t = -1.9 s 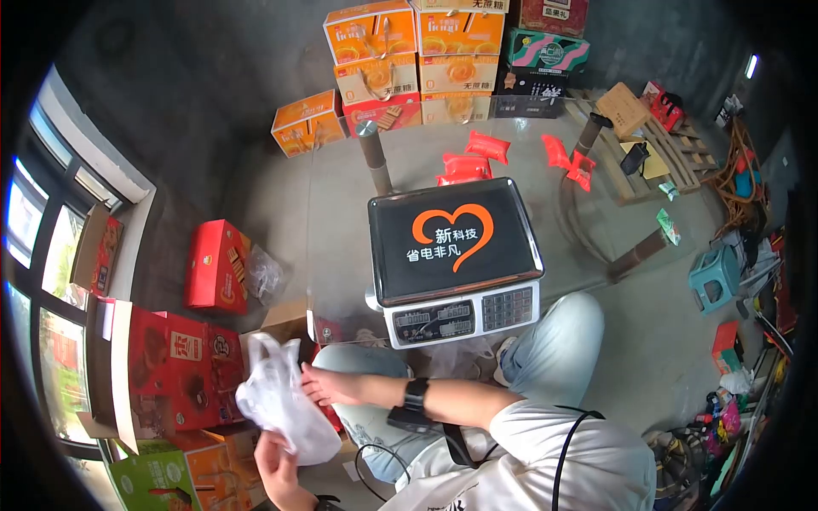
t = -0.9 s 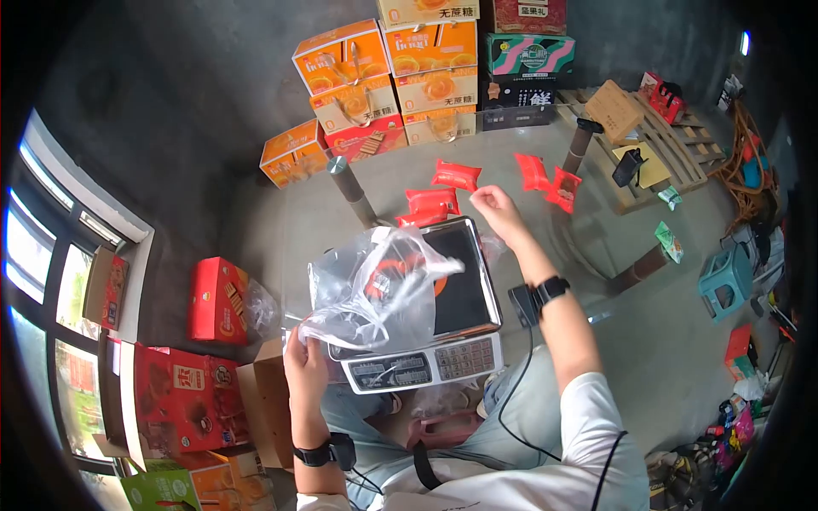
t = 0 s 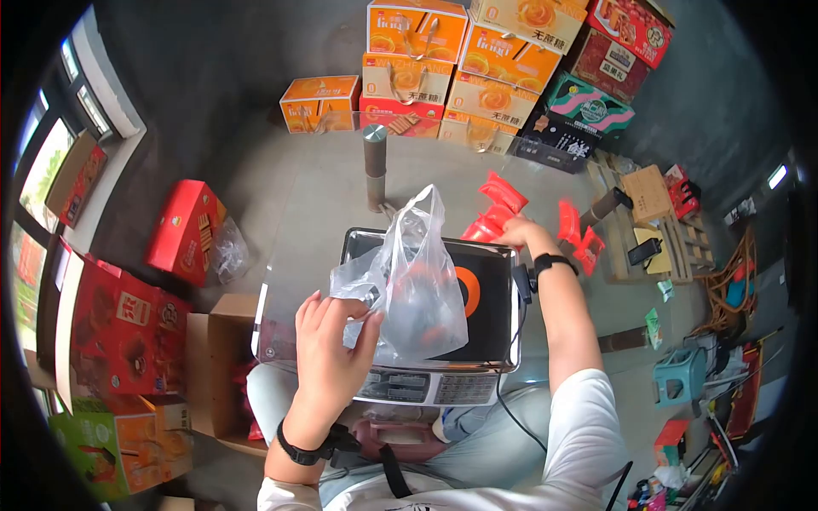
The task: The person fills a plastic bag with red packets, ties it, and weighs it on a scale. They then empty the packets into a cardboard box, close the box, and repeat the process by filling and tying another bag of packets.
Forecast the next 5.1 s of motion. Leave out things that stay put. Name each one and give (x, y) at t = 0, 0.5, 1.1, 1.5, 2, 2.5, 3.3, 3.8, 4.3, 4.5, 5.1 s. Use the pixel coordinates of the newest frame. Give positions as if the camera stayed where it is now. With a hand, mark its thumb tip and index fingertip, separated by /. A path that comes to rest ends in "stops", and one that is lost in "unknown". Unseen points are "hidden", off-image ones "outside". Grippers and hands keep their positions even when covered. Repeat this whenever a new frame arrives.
translucent plastic bag: (406, 287) (420, 326) (446, 298) (432, 286) (432, 277) (434, 278) (461, 311) (453, 345) (418, 365) (430, 368) (419, 369)
red snack packet: (483, 231) (538, 318) (536, 348) (536, 348) (536, 348) (536, 348) (536, 348) (521, 354) (544, 335) (558, 453) (433, 415)
red snack packet: (497, 217) (549, 293) (545, 325) stops
red snack packet: (504, 193) (504, 193) (504, 193) (504, 193) (516, 202) (564, 229) (543, 293) stops
red snack packet: (569, 221) (569, 221) (569, 221) (560, 217) (565, 212) (588, 225) (569, 282) (570, 293) stops
red snack packet: (588, 250) (588, 250) (586, 252) (590, 236) (590, 236) (591, 262) (598, 302) stops
left hand: (371, 317)/(361, 316) (399, 364)/(395, 361) (410, 337)/(404, 334) (380, 328)/(376, 323) (371, 324)/(364, 321) (384, 339)/(379, 336) (415, 376)/(411, 373) (407, 414)/(391, 421) (398, 435)/(391, 434) (413, 438)/(405, 433) (373, 442)/(381, 434)
right hand: (493, 244)/(507, 238) (541, 330)/(555, 319) (591, 237)/(609, 237) (554, 193)/(570, 201) (509, 193)/(527, 190) (567, 230)/(584, 231) (555, 306)/(570, 285) (515, 377)/(537, 341) (532, 343)/(558, 329) (554, 496)/(561, 425) (429, 429)/(448, 382)

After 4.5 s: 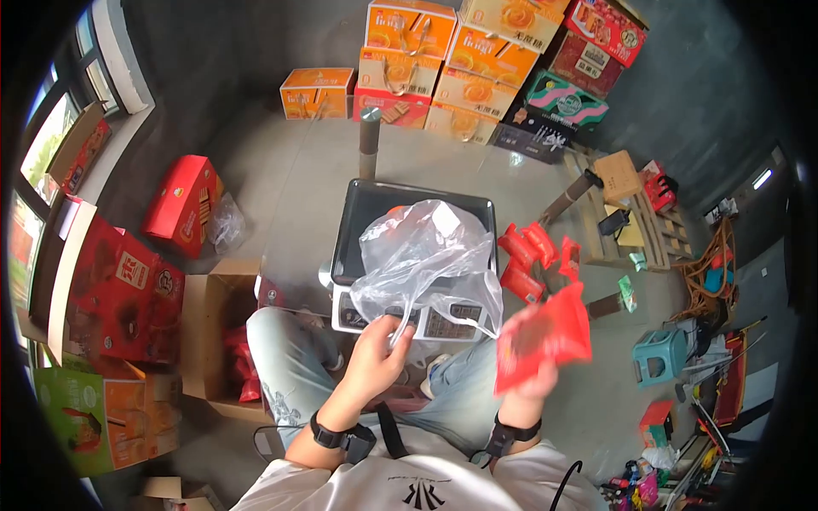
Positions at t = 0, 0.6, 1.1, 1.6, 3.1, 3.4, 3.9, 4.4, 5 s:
translucent plastic bag: (424, 264) (417, 257) (393, 256) (411, 261) (459, 179) (444, 237) (439, 237) (437, 238) (433, 222)
red snack packet: (543, 337) (427, 320) (406, 289) (441, 244) (421, 211) (420, 210) (424, 206) (416, 208) (413, 204)
red snack packet: (520, 281) (520, 281) (520, 281) (520, 281) (520, 281) (520, 281) (514, 279) (514, 271) (424, 300)
left hand: (411, 332)/(403, 333) (378, 329)/(384, 325) (408, 359)/(405, 358) (429, 384)/(430, 379) (398, 179)/(403, 179) (424, 284)/(421, 285) (380, 300)/(386, 306) (385, 308)/(387, 313) (382, 307)/(386, 298)
right hand: (547, 360)/(540, 301) (426, 319)/(440, 284) (409, 290)/(413, 270) (474, 246)/(445, 229) (566, 173)/(548, 144) (527, 289)/(496, 279) (510, 296)/(535, 271) (505, 285)/(527, 271) (441, 303)/(467, 263)

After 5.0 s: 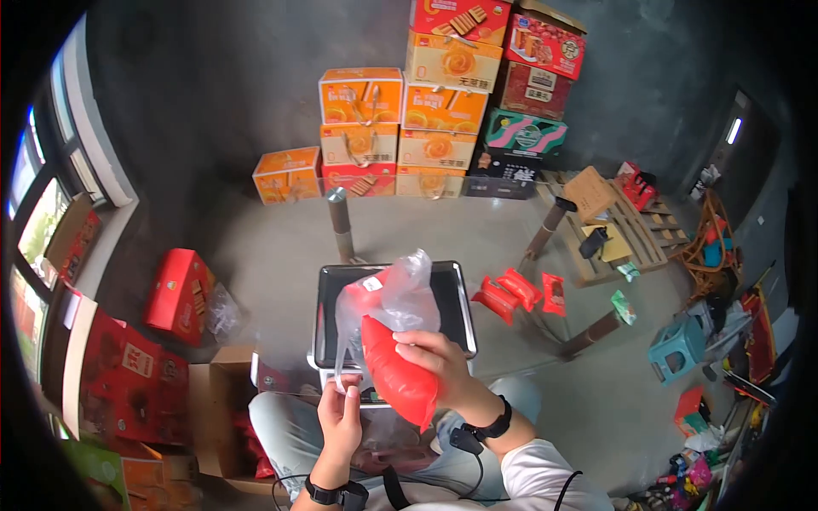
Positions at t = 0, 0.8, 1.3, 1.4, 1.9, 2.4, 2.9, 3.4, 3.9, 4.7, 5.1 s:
translucent plastic bag: (387, 304) (410, 298) (408, 306) (409, 306) (417, 301) (419, 305) (421, 304) (418, 306) (407, 299) stops
red snack packet: (368, 289) (394, 281) (392, 285) (393, 286) (391, 282) (389, 278) (389, 279) (387, 280) (384, 280) hidden hidden
red snack packet: (399, 373) (433, 319) (422, 337) (421, 338) (428, 320) (438, 313) (440, 312) (436, 315) hidden hidden hidden
red snack packet: (495, 299) (495, 299) (495, 299) (495, 299) (495, 299) (495, 299) (495, 294) (495, 277) (446, 319) (404, 350) (407, 345)
left hand: (353, 387)/(356, 379) (379, 387)/(380, 390) (393, 384)/(392, 382) (393, 386)/(392, 383) (394, 389)/(399, 390) (395, 383)/(401, 382) (393, 375)/(404, 381) (386, 379)/(398, 386) (386, 376)/(395, 382) (394, 375)/(395, 365) (401, 390)/(395, 387)
right hand: (394, 382)/(401, 348) (417, 339)/(413, 302) (408, 369)/(405, 331) (405, 372)/(403, 334) (413, 344)/(423, 312) (505, 277)/(516, 269) (495, 308)/(516, 291) (488, 300)/(508, 290) (446, 349)/(454, 312) (415, 371)/(413, 329) (415, 360)/(421, 324)

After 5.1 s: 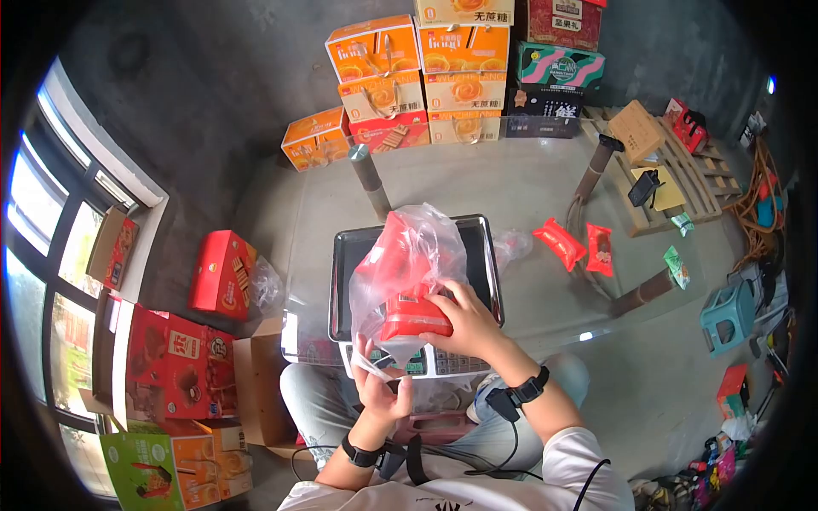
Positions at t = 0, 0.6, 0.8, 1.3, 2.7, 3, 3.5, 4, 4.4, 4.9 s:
red snack packet: (417, 318) (407, 313) (403, 313) (379, 303) (397, 292) (396, 296) (393, 296) (372, 299) (364, 301) hidden
red snack packet: (560, 243) (560, 243) (560, 243) (560, 243) (550, 245) (557, 241) (533, 274) (551, 271) (424, 335) (425, 268)
left hand: (401, 373)/(396, 369) (422, 340)/(394, 303) (420, 336)/(391, 301) (396, 317)/(364, 298) (414, 334)/(399, 296) (412, 333)/(401, 297) (413, 331)/(403, 299) (411, 333)/(398, 299) (405, 334)/(397, 300) (385, 329)/(377, 321)
right hand: (424, 336)/(431, 296) (449, 313)/(445, 286) (439, 323)/(441, 302) (442, 307)/(451, 309) (552, 237)/(560, 217) (564, 235)/(577, 222) (526, 289)/(544, 274) (541, 275)/(555, 270) (405, 361)/(421, 331) (419, 279)/(442, 256)

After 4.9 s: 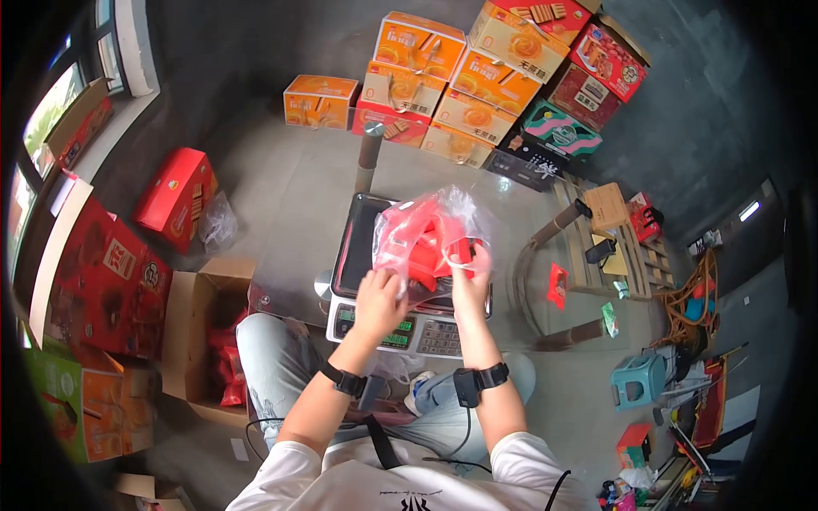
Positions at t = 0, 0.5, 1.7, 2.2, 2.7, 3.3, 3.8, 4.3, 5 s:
translucent plastic bag: (432, 240) (433, 247) (437, 246) (436, 250) (436, 263) (441, 270) (444, 277) (462, 340) (507, 310)
red snack packet: (454, 249) (459, 266) (464, 269) (464, 268) hidden hidden hidden hidden hidden
red snack packet: (557, 286) (557, 286) (537, 297) (527, 305) (442, 304) (447, 287) (460, 302) hidden hidden
left hand: (403, 293)/(399, 284) (394, 281)/(392, 274) (398, 277)/(393, 274) (407, 285)/(408, 279) (385, 277)/(391, 294) (404, 305)/(396, 323) (377, 294)/(382, 294) (347, 299)/(351, 300) (397, 258)/(407, 267)
right hand: (454, 255)/(471, 243) (518, 298)/(515, 297) (524, 310)/(538, 304) (525, 316)/(530, 309) (454, 327)/(462, 282) (446, 297)/(501, 265) (499, 316)/(536, 301) (555, 382)/(563, 380) (583, 323)/(577, 312)

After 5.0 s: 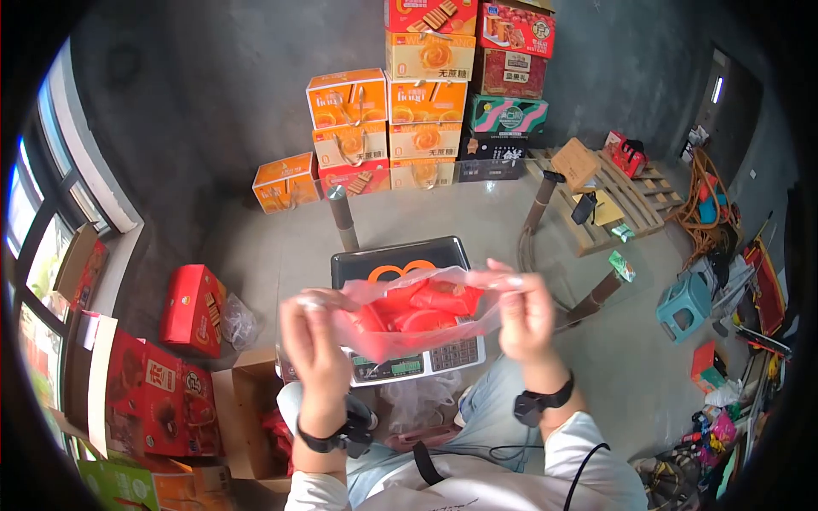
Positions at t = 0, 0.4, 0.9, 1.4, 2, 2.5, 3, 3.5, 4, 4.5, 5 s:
translucent plastic bag: (412, 310) (405, 312) (401, 315) (396, 318) (389, 321) (388, 325) (387, 323) (392, 322) (393, 322) (400, 329) (388, 271)
left hand: (312, 301)/(327, 304) (406, 322)/(405, 343) (391, 334)/(388, 315) (392, 329)/(402, 330) (409, 339)/(401, 333) (416, 340)/(404, 339) (407, 342)/(402, 343) (368, 329)/(362, 333) (382, 332)/(383, 335) (347, 320)/(347, 323) (349, 205)/(342, 204)
right hand: (502, 295)/(495, 287) (431, 324)/(423, 323) (407, 337)/(408, 329) (403, 354)/(407, 342) (420, 331)/(423, 330) (410, 370)/(406, 349) (407, 360)/(410, 352) (440, 333)/(430, 323) (460, 324)/(439, 337) (449, 322)/(452, 336) (439, 214)/(438, 223)

